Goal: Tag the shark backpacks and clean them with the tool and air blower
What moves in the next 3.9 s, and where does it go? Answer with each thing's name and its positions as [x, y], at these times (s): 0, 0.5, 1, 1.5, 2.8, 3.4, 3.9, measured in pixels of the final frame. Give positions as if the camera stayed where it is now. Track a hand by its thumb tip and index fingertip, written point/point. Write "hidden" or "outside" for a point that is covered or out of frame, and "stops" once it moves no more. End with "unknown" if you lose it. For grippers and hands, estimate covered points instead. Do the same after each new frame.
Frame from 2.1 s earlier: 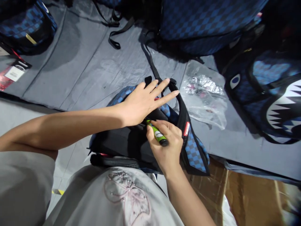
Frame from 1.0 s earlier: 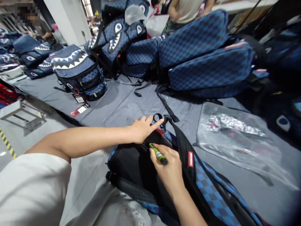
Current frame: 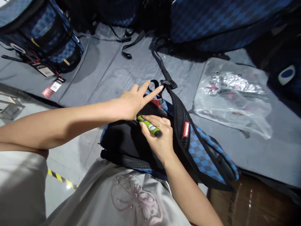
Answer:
blue checkered shark backpack: [158, 144] [162, 143] [158, 141] [156, 140] [149, 140] [170, 138] [172, 138]
green pen-shaped tool: [150, 126] [152, 126] [146, 124] [146, 124] [279, 166] hidden hidden
left hand: [137, 115]/[162, 86] [135, 111]/[163, 88] [136, 110]/[162, 86] [136, 110]/[160, 87] [130, 105]/[156, 88] [126, 107]/[155, 90] [126, 108]/[153, 90]
right hand: [141, 122]/[140, 118] [142, 123]/[141, 118] [137, 121]/[136, 117] [137, 121]/[135, 116] [230, 131]/[220, 122] [221, 93]/[220, 83] [218, 104]/[209, 100]

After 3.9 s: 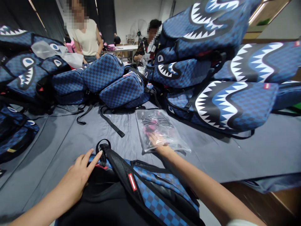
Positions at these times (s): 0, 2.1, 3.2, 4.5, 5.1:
blue checkered shark backpack: [129, 195] [116, 217] outside outside [104, 225]
green pen-shaped tool: hidden [185, 144] [116, 204] [97, 210] [72, 203]
small red and black tag: [150, 130] [171, 146] [78, 206] hidden hidden
left hand: [78, 180]/[99, 152] [78, 186]/[98, 154] [59, 215]/[65, 212] [73, 216]/[58, 196] [70, 214]/[58, 196]
right hand: [153, 140]/[147, 138] [179, 145]/[182, 151] [85, 205]/[100, 184] [103, 202]/[100, 203] [74, 205]/[73, 204]

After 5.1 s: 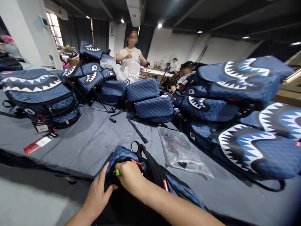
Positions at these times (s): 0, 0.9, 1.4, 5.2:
blue checkered shark backpack: [143, 195] [144, 192] [142, 198] [149, 72]
blue checkered shark backpack: [38, 90] [38, 90] [38, 90] [146, 148]
left hand: [111, 181]/[108, 163] [111, 182]/[108, 164] [111, 180]/[108, 162] [29, 31]/[44, 54]

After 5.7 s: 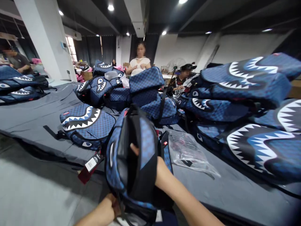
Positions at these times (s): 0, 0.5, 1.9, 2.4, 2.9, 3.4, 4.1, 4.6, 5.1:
blue checkered shark backpack: [136, 160] [139, 169] [133, 168] [130, 159] [130, 151] [130, 152] [133, 149] [133, 146] [133, 150]
green pen-shaped tool: hidden hidden [155, 206] [174, 157] [173, 162] [172, 160] [172, 161] [173, 162] [175, 163]
right hand: [139, 159]/[133, 147] [142, 187]/[136, 177] [157, 202]/[153, 186] [167, 151]/[168, 153] [162, 155]/[163, 160] stops

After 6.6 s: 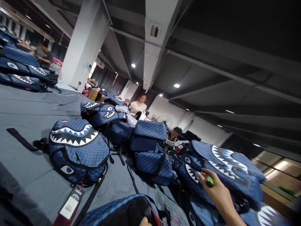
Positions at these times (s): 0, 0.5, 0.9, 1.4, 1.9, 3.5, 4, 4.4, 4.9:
blue checkered shark backpack: hidden hidden hidden outside [129, 218] outside outside outside outside
green pen-shaped tool: [207, 180] [201, 180] [202, 184] [201, 165] [196, 167] outside outside outside outside
right hand: [197, 173]/[201, 171] [192, 174]/[196, 170] [193, 178]/[197, 171] [194, 165]/[194, 159] [190, 168]/[191, 162] outside unknown

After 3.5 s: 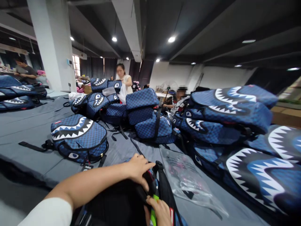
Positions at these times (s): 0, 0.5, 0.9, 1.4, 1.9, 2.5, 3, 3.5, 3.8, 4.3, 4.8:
blue checkered shark backpack: [125, 198] [129, 199] [130, 202] [131, 218] [133, 209] [133, 208] [131, 207] [130, 215] [130, 209] [132, 216] [128, 214]
green pen-shaped tool: [154, 212] [157, 202] [160, 195] [162, 188] [158, 182] [157, 196] [155, 196] [153, 199] [150, 195] [147, 200] [147, 196]
left hand: [149, 188]/[154, 164] [143, 191]/[159, 167] [145, 184]/[156, 167] [144, 181]/[150, 163] [143, 180]/[149, 163] [144, 178]/[150, 163] [144, 177]/[150, 163] [143, 179]/[150, 163] [140, 182]/[150, 163] [128, 171]/[144, 160] [128, 178]/[145, 160]

